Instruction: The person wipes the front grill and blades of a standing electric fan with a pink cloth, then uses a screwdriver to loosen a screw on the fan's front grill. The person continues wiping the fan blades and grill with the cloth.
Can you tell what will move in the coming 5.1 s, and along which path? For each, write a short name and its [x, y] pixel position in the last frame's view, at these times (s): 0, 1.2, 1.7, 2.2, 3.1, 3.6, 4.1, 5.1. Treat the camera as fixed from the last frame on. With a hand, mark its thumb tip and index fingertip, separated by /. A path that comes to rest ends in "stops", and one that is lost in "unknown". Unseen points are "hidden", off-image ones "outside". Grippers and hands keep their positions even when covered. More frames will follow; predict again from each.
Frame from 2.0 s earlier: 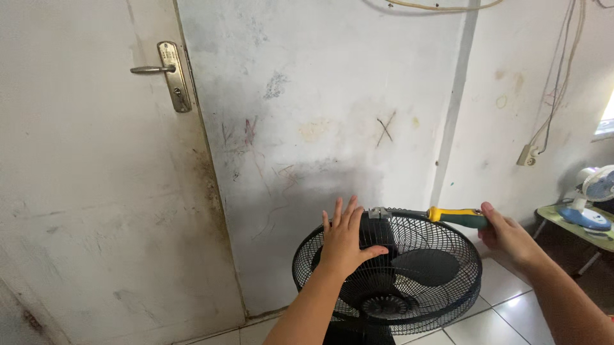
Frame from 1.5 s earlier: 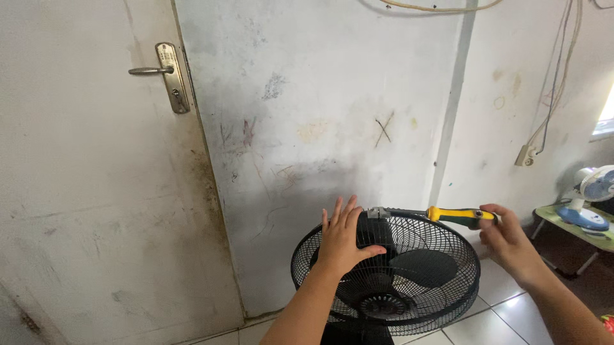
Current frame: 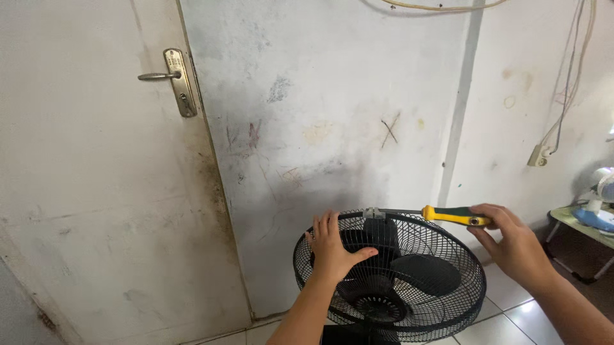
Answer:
yellow and green screwdriver: [433, 214] [440, 214] [439, 225] [441, 215] [442, 217] stops
left hand: [377, 254]/[337, 214] [386, 260]/[369, 212] stops
right hand: [472, 231]/[474, 207] [472, 222]/[473, 197] [476, 223]/[476, 219] [472, 226]/[480, 203] [469, 230]/[474, 211] [477, 208]/[480, 211] [476, 229]/[480, 208] [479, 220]/[486, 222]

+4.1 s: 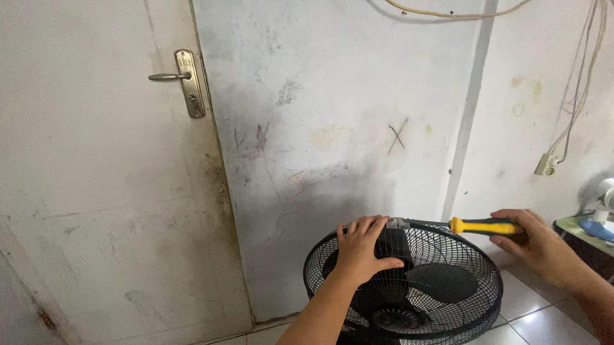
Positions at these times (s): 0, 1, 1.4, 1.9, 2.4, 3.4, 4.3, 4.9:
yellow and green screwdriver: [460, 225] [459, 229] [461, 223] [459, 234] [462, 224] [489, 253] [474, 233] [467, 202]
left hand: [403, 267]/[385, 219] [403, 267]/[385, 219] [404, 267]/[387, 219] [403, 268]/[386, 220] [406, 268]/[387, 221] [397, 270]/[378, 221] [357, 240]/[344, 218] [372, 244]/[353, 217]
right hand: [494, 239]/[498, 218] [497, 230]/[504, 232] [494, 237]/[499, 220] [494, 226]/[500, 249] [493, 236]/[498, 218] [538, 254]/[525, 258] [458, 253]/[478, 235] [450, 221]/[470, 233]

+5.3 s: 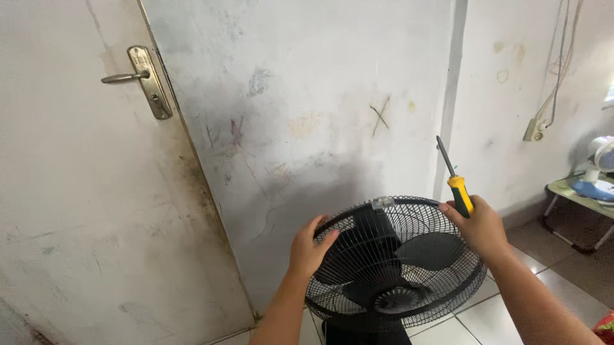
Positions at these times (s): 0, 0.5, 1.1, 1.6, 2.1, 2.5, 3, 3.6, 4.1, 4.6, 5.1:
yellow and green screwdriver: [458, 185] [464, 210] [471, 231] [481, 231] [438, 267] [367, 259] [355, 264] [375, 284] [402, 309] outside outside
black standing fan: [395, 265] [391, 266] [391, 264] [394, 264] [400, 263] [387, 274] [378, 266] [387, 255] [379, 269] [378, 260] [374, 262]
left hand: [337, 231]/[322, 216] [327, 262]/[303, 243] [427, 238]/[387, 201] [427, 239]/[393, 194] [335, 265]/[303, 221] [334, 273]/[302, 236] [334, 288]/[296, 250] [341, 304]/[322, 286] [339, 307]/[294, 277] [388, 300]/[383, 253] [401, 250]/[385, 199]
right hand: [440, 208]/[455, 211] [452, 230]/[467, 222] [464, 252]/[472, 233] [468, 246]/[476, 229] [440, 294]/[448, 262] [376, 281]/[371, 243] [364, 281]/[357, 249] [374, 300]/[381, 277] [395, 328]/[410, 307] outside [425, 338]/[437, 333]

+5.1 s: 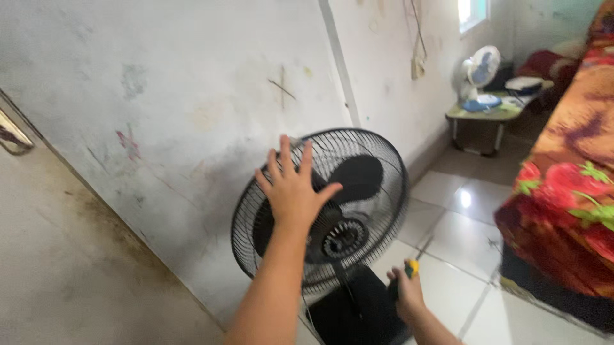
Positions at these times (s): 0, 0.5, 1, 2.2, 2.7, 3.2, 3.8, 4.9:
yellow and green screwdriver: [411, 267] [370, 275] [389, 276] [364, 163] [364, 166] [374, 210] [446, 255] [515, 282]
black standing fan: [320, 209] [312, 203] [317, 204] [294, 247] [292, 234] [290, 226] [317, 243] [317, 243]
left hand: [341, 187]/[307, 143] [336, 176]/[303, 133] [323, 165]/[291, 125] [277, 230]/[227, 207] [274, 222]/[232, 203] [274, 233]/[230, 220] [335, 270]/[320, 233] [452, 304]/[443, 279]
right hand: [396, 268]/[404, 260] [371, 264]/[368, 262] [381, 274]/[376, 270] [356, 178]/[355, 142] [359, 178]/[354, 143] [367, 224]/[364, 191] [431, 266]/[433, 255] [519, 297]/[518, 279]

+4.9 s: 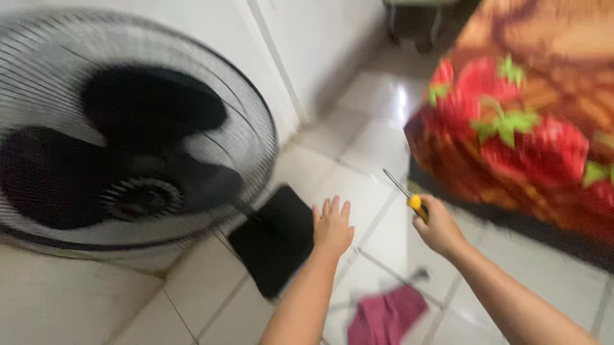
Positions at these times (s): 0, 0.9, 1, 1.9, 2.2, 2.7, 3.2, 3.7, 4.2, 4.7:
yellow and green screwdriver: [415, 203] [393, 254] [386, 248] [288, 230] [294, 235] [311, 230] [316, 230] [342, 212] [409, 215] [367, 210]
black standing fan: [129, 144] [129, 144] [129, 144] [129, 144] [129, 144] [129, 144] [129, 144] [129, 144] [181, 158] [139, 160]
pink cloth: [386, 316] [374, 258] [365, 255] [84, 242] outside [27, 200] [122, 243] outside [241, 169] [229, 266]
left hand: [351, 232]/[346, 207] [364, 251]/[370, 249] [355, 238]/[364, 236] [173, 224]/[126, 193] [127, 180]/[109, 139] [150, 176]/[143, 159] [187, 203]/[178, 193] [43, 112]/outside [276, 194]/[275, 176] [264, 250]/[265, 243]
right hand: [416, 218]/[419, 200] [387, 261]/[395, 251] [377, 253]/[384, 242] [281, 230]/[288, 218] [285, 232]/[293, 221] [300, 228]/[309, 219] [305, 230]/[313, 220] [327, 212]/[337, 206] [385, 214]/[394, 205] [352, 216]/[358, 209]

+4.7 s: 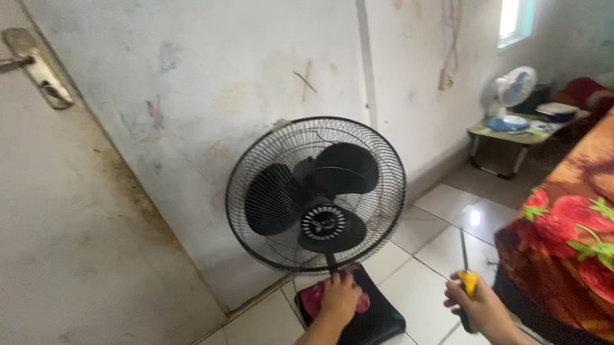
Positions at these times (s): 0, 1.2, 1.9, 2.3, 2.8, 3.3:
yellow and green screwdriver: [468, 280] [426, 236] [396, 295] outside outside outside
pink cloth: [328, 299] [418, 284] outside outside outside outside
left hand: [354, 296]/[354, 290] [406, 248]/[409, 246] [391, 310]/[385, 301] outside outside outside
right hand: [449, 283]/[451, 280] [415, 252]/[413, 244] [385, 323]/[389, 296] outside outside outside

